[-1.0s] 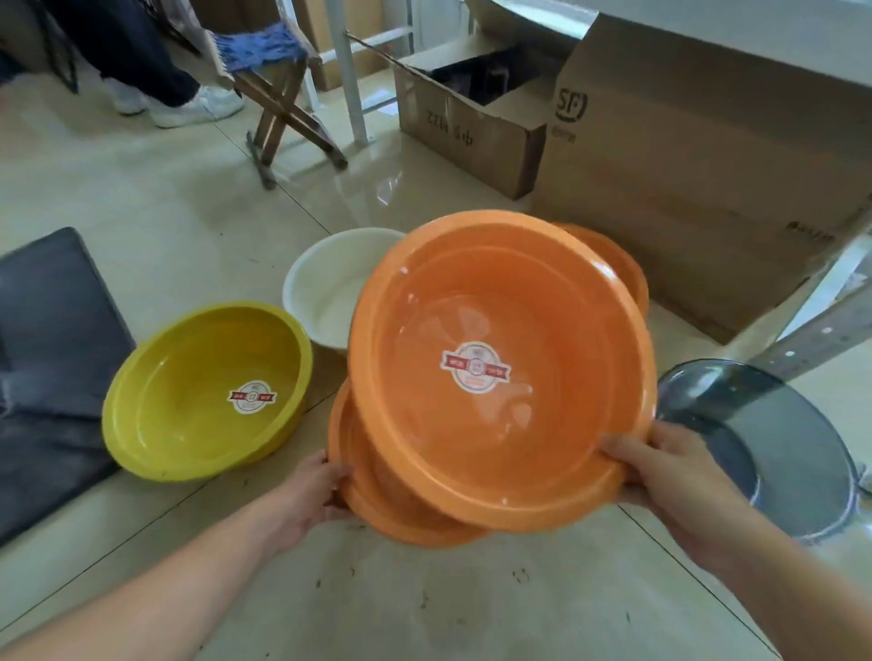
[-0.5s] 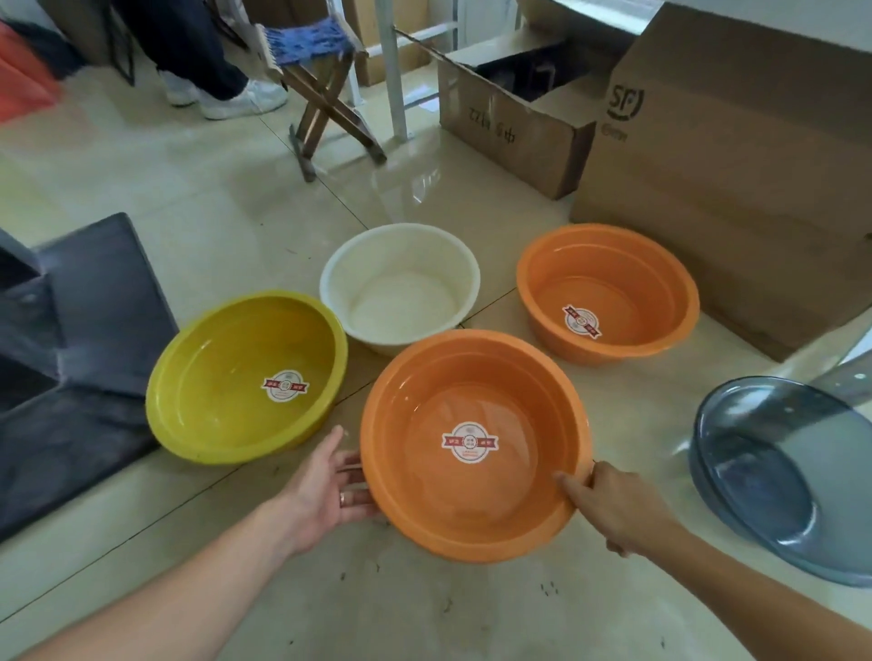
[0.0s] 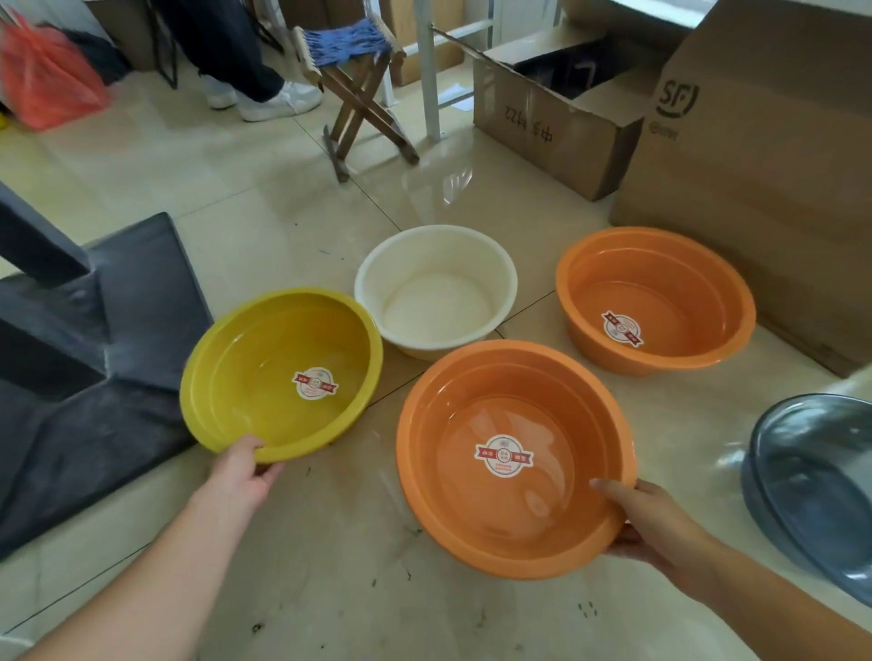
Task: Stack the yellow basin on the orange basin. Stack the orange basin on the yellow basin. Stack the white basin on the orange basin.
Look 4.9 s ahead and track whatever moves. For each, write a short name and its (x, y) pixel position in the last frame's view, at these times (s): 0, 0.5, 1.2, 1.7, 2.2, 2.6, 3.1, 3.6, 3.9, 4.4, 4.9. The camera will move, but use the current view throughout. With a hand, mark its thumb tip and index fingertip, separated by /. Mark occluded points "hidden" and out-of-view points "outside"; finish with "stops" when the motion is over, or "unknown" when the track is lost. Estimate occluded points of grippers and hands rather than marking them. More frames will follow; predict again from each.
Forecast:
yellow plastic basin: (281, 373) (433, 269) (518, 448) (513, 453) (516, 454) (505, 560) hidden hidden hidden hidden hidden
orange plastic basin: (654, 298) (654, 298) (654, 298) (655, 292) (643, 229) (527, 420) (517, 448) (515, 448) (517, 449) (520, 548) hidden
white plastic basin: (435, 289) (435, 289) (435, 289) (435, 289) (435, 289) (435, 289) (435, 289) (436, 283) (419, 233) (528, 382) (523, 439)
left hand: (264, 442)/(249, 434) (337, 356)/(347, 336) (420, 442)/(423, 412) (426, 432)/(422, 422) (417, 422)/(428, 422) (407, 405)/(435, 429) (388, 374)/(404, 401) (412, 338)/(410, 331) (380, 303)/(380, 287) (397, 390)/(422, 376) (406, 437)/(418, 412)
right hand: (590, 483)/(590, 485) (629, 456)/(596, 480) (662, 425)/(627, 450) (664, 340)/(669, 351) (680, 333)/(678, 319) (639, 459)/(622, 451) (597, 452)/(636, 415) (611, 486)/(601, 478) (609, 484)/(594, 481) (635, 440)/(604, 459) (665, 425)/(612, 451)

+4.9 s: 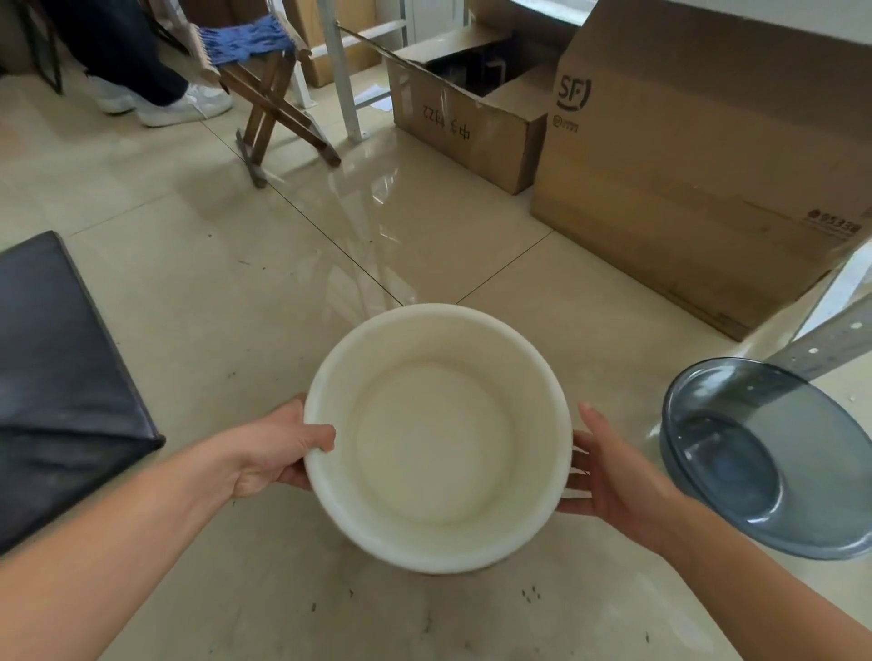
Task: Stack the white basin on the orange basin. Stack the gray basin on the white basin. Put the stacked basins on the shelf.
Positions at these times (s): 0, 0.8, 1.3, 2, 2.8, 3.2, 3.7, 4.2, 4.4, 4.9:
orange plastic basin: hidden hidden hidden hidden hidden hidden (693, 142) outside outside outside
yellow plastic basin: hidden hidden hidden hidden hidden hidden (699, 119) outside outside outside
orange plastic basin: hidden hidden hidden hidden hidden hidden (715, 88) outside outside outside
white plastic basin: (437, 436) (433, 447) (442, 465) (435, 459) (443, 451) (500, 371) (707, 71) outside outside outside
translucent gray basin: (767, 455) (759, 455) (531, 306) (437, 441) (448, 434) (490, 358) outside outside outside hidden
left hand: (327, 449)/(341, 421) (341, 429)/(355, 434) (338, 423)/(359, 442) (303, 403)/(356, 415) (341, 458)/(363, 454) (371, 372)/(394, 363) outside outside outside outside
right hand: (580, 404)/(537, 436) (715, 494)/(704, 495) (625, 403)/(628, 375) (524, 427)/(539, 412) (536, 469)/(528, 479) (616, 394)/(593, 405) outside outside outside outside

